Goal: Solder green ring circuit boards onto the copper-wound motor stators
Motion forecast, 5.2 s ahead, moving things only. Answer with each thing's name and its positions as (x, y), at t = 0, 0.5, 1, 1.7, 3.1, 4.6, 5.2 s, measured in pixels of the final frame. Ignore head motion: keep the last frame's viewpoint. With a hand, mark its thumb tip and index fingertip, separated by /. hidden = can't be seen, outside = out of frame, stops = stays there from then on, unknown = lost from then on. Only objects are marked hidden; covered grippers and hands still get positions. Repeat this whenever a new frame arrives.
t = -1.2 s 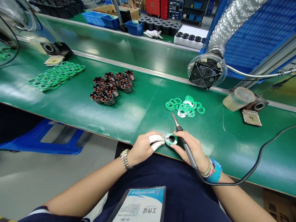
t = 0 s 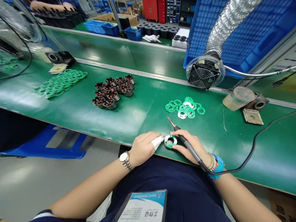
soldering iron: (188, 145) (184, 148) (184, 149) (185, 148) (186, 151) (194, 147) (235, 120)
motor stator with green ring board: (170, 142) (169, 141) (169, 142) (169, 142) (171, 144) (170, 142) (165, 96)
left hand: (160, 140)/(165, 138) (164, 137)/(161, 145) (162, 139)/(163, 140) (165, 135)/(167, 132) (164, 141)/(165, 141) (163, 148)/(169, 133) (167, 106)/(165, 97)
right hand: (173, 147)/(172, 134) (173, 147)/(170, 138) (172, 147)/(170, 139) (174, 145)/(171, 137) (173, 150)/(173, 139) (178, 145)/(180, 134) (228, 109)/(229, 106)

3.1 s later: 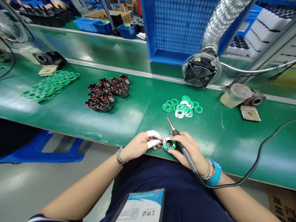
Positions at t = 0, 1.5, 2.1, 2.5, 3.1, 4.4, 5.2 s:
soldering iron: (185, 151) (192, 148) (233, 118) (207, 116) (205, 117) (190, 148) (192, 150)
motor stator with green ring board: (169, 145) (168, 143) (161, 95) (174, 55) (142, 66) stops
copper-wound motor stator: hidden hidden hidden hidden (126, 86) (160, 136) (164, 144)
green ring circuit board: (198, 109) (198, 109) (198, 109) (201, 109) (200, 108) (179, 143) (179, 142)
left hand: (162, 142)/(163, 142) (161, 149)/(166, 133) (164, 106)/(162, 97) (174, 69)/(169, 62) (139, 78)/(132, 73) (160, 148)/(157, 128) (163, 150)/(169, 139)
right hand: (171, 151)/(170, 140) (176, 145)/(177, 135) (226, 107)/(226, 103) (201, 112)/(200, 106) (200, 113)/(199, 107) (179, 144)/(178, 136) (182, 144)/(180, 138)

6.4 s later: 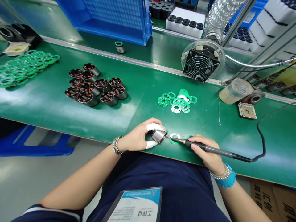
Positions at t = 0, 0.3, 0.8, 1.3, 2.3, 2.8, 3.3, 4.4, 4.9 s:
soldering iron: (206, 148) (205, 148) (208, 148) (208, 149) (201, 140) (205, 144) (189, 136) (182, 135) (183, 135)
copper-wound motor stator: (159, 135) (159, 135) (159, 135) (159, 135) (165, 137) (165, 138) stops
green ring circuit board: (175, 138) (175, 138) (175, 138) (175, 138) (183, 134) (183, 136) (176, 131) (166, 138) (166, 138)
left hand: (156, 141)/(164, 132) (156, 141)/(164, 132) (156, 141)/(164, 132) (157, 142)/(163, 131) (167, 149)/(167, 126) (166, 145)/(166, 131) (168, 146)/(166, 132) (166, 146)/(165, 132) (166, 146)/(166, 133)
right hand: (192, 144)/(188, 142) (191, 145)/(187, 142) (194, 144)/(191, 142) (196, 143)/(192, 138) (188, 136)/(189, 128) (184, 147)/(191, 129) (172, 138)/(177, 121) (165, 147)/(164, 129) (167, 146)/(163, 131)

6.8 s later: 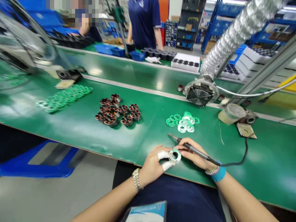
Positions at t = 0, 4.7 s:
left hand: (175, 165)/(174, 159) (173, 90)/(175, 89)

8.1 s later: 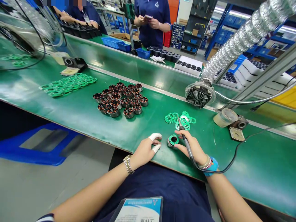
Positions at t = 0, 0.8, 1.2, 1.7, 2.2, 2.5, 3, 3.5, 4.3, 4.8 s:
soldering iron: (187, 145) (186, 148) (184, 144) (181, 147) (199, 156) (198, 155) (193, 150) (185, 154) (193, 155) (198, 159)
copper-wound motor stator: (173, 141) (171, 146) (171, 146) (171, 146) (171, 146) (171, 146) (171, 146) (172, 147) stops
green ring circuit board: (174, 139) (172, 145) (171, 145) (171, 145) (172, 144) (172, 144) (172, 144) (173, 146) stops
left hand: (160, 145)/(163, 137) (169, 138)/(169, 136) (171, 140)/(170, 141) (170, 141)/(167, 143) (170, 140)/(168, 143) (169, 139)/(168, 142) (170, 139)/(168, 142) (166, 147)/(165, 147) (170, 144)/(167, 147) (169, 144)/(166, 146)
right hand: (175, 146)/(176, 134) (173, 150)/(172, 139) (175, 139)/(174, 132) (174, 142)/(172, 136) (187, 151)/(184, 147) (186, 151)/(182, 147) (182, 147)/(180, 140) (174, 151)/(175, 141) (182, 150)/(179, 144) (186, 154)/(181, 151)

